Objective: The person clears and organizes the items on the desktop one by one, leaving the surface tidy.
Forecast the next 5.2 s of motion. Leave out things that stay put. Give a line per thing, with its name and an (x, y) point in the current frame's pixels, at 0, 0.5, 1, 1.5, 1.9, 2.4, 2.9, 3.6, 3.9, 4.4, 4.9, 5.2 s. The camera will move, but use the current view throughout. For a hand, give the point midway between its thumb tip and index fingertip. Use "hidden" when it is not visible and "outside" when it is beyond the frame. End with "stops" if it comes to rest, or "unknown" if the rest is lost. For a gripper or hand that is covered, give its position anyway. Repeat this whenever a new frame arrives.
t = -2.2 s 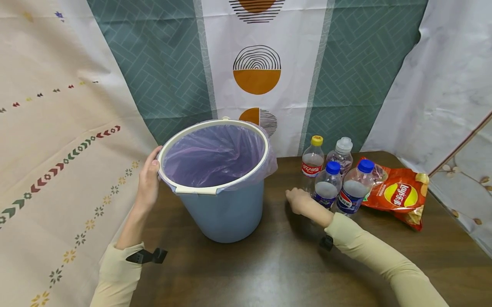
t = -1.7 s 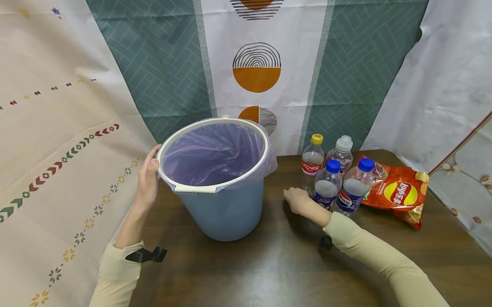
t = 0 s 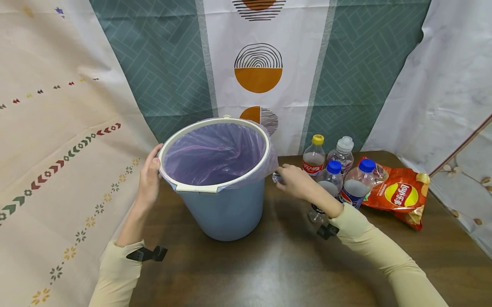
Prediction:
crumpled silver wrapper: (277, 177) (281, 169) (283, 158) (286, 144) (285, 135) (274, 130) (252, 137) (248, 164) hidden hidden hidden hidden
right hand: (275, 179) (278, 168) (280, 158) (283, 144) (280, 135) (267, 128) (244, 138) (232, 143) (235, 144) (251, 142) (270, 142) (286, 146)

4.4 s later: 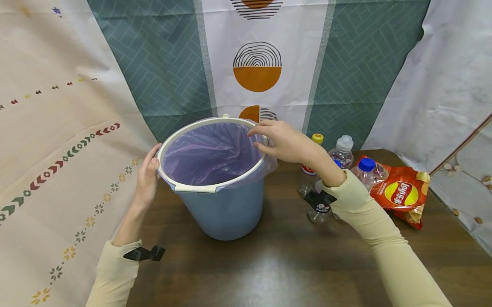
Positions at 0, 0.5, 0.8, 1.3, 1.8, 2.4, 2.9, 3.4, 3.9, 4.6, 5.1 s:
blue-capped Pepsi bottle with cartoon label: (321, 206) (321, 206) (321, 206) (321, 206) (330, 195) (322, 190) (317, 183) (308, 166) (297, 131) (291, 98) (261, 88)
right hand: (250, 141) (269, 142) (285, 145) (312, 166) (325, 173) (323, 167) (318, 157) (306, 130) (304, 81) (301, 33) (285, 29)

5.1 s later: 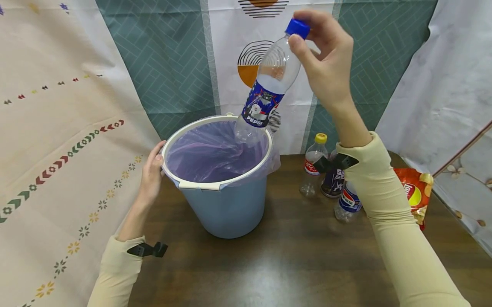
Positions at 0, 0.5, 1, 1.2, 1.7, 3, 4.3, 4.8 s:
blue-capped Pepsi bottle with cartoon label: (269, 85) (240, 138) (247, 165) (247, 165) hidden hidden hidden hidden
yellow-capped Coca-Cola bottle: (313, 165) (313, 165) (313, 165) (313, 165) (313, 165) (313, 164) (306, 150) (304, 137)
right hand: (294, 27) (237, 96) (244, 103) (255, 103) (288, 107) (319, 136) (310, 113) (306, 97)

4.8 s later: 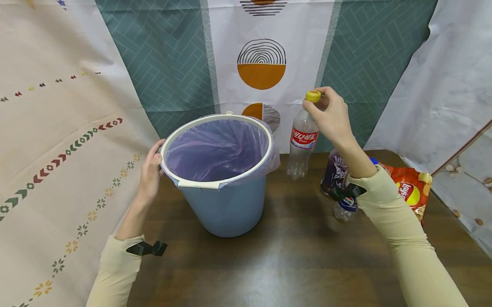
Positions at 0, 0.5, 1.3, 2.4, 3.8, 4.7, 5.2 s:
yellow-capped Coca-Cola bottle: (304, 136) (303, 116) (299, 83) (242, 142) (213, 139) stops
right hand: (306, 96) (306, 71) (314, 34) (238, 99) (257, 111) (312, 116) (328, 129)

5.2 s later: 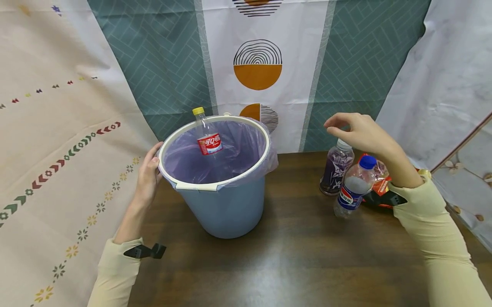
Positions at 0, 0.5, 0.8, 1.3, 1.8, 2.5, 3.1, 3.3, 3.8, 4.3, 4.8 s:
blue-capped Pepsi bottle with globe logo: (354, 188) (354, 188) (353, 189) (352, 188) (346, 180) (331, 150) (329, 136) (329, 128) (326, 112) (281, 108) (245, 134)
right hand: (325, 129) (345, 157) (356, 170) (354, 175) (350, 169) (344, 133) (343, 113) (346, 102) (347, 81) (296, 86) (248, 121)

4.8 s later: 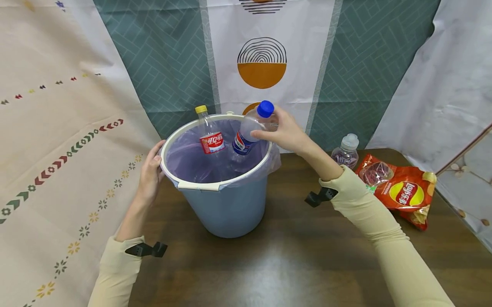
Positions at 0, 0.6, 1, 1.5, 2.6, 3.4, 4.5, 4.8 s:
blue-capped Pepsi bottle with globe logo: (248, 134) (232, 152) (235, 171) stops
right hand: (252, 120) (236, 129) (247, 125) (271, 119) (308, 130) (315, 139) (343, 130) (351, 132)

